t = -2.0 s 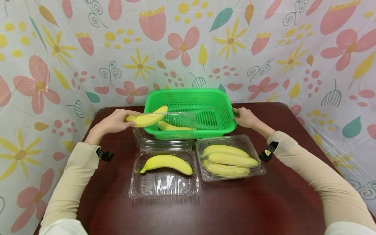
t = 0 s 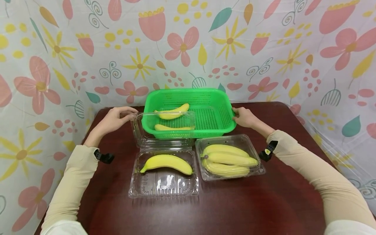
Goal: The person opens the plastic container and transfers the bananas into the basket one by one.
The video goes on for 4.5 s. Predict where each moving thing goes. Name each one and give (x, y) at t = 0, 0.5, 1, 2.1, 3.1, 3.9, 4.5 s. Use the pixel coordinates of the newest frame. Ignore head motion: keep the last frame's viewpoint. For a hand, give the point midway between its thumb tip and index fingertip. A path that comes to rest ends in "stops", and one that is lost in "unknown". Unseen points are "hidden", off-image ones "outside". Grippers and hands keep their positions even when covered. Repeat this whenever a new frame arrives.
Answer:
yellow banana with green stem: (167, 161) (167, 161) (167, 161) (167, 161) (167, 161) (172, 162) (175, 163)
left hand: (142, 114) (126, 112) unknown

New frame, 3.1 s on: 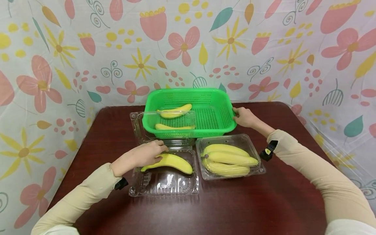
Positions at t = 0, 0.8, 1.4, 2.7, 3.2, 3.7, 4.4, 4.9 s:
yellow banana with green stem: (169, 161) (172, 161) (175, 162) (178, 164) (177, 164) (176, 164) (174, 164) (173, 167)
clear plastic clamshell container: (165, 166) (165, 166) (165, 166) (165, 168) (164, 169) (164, 172) (164, 177) (163, 179)
left hand: (172, 156) (174, 159) (175, 160) (175, 159) (173, 159) (172, 162) (173, 166) (172, 167)

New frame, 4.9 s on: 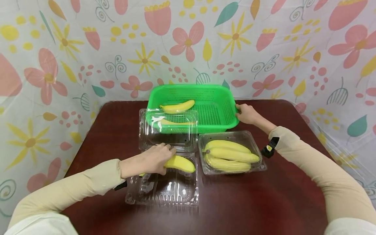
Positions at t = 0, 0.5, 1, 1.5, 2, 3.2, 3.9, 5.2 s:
yellow banana with green stem: (175, 162) (170, 160) (163, 145) (157, 137) (157, 128) (157, 113) (160, 105) (173, 103)
left hand: (174, 163) (170, 159) (165, 147) (160, 137) (157, 128) (155, 116) (160, 108) (178, 105)

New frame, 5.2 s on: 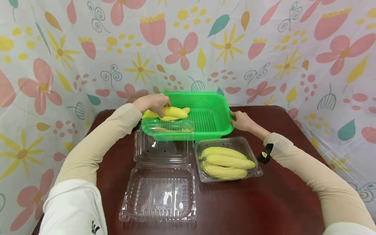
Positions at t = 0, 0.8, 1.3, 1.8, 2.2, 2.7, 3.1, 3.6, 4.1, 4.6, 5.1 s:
yellow banana with green stem: (168, 112) (175, 122) (177, 124) (175, 120) stops
left hand: (174, 112) (180, 121) (179, 123) (178, 115) (179, 111) (182, 117) (186, 123) (197, 147) (208, 166) (211, 176) (208, 180)
right hand: (236, 116) (236, 116) (236, 116) (235, 115) (235, 115) (236, 115) (240, 113) (245, 124) (252, 140) (258, 155) (264, 172)

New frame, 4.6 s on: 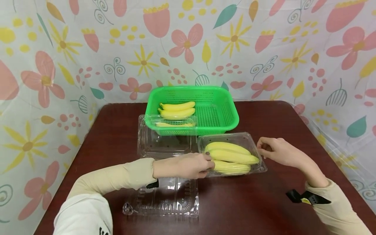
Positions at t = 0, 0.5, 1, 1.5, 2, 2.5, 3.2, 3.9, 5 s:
left hand: (215, 172) (212, 176) (212, 177) (207, 174) (206, 174) (206, 173) (209, 170) (208, 169) (210, 158)
right hand: (264, 152) (269, 170) (269, 175) (268, 173) (269, 173) (265, 174) (267, 172) (266, 171) (273, 159)

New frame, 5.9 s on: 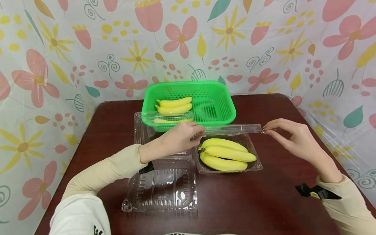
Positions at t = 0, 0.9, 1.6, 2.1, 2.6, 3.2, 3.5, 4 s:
right hand: (271, 132) (268, 111) (260, 100) (264, 99) (257, 116) (240, 150) (237, 154) (238, 158)

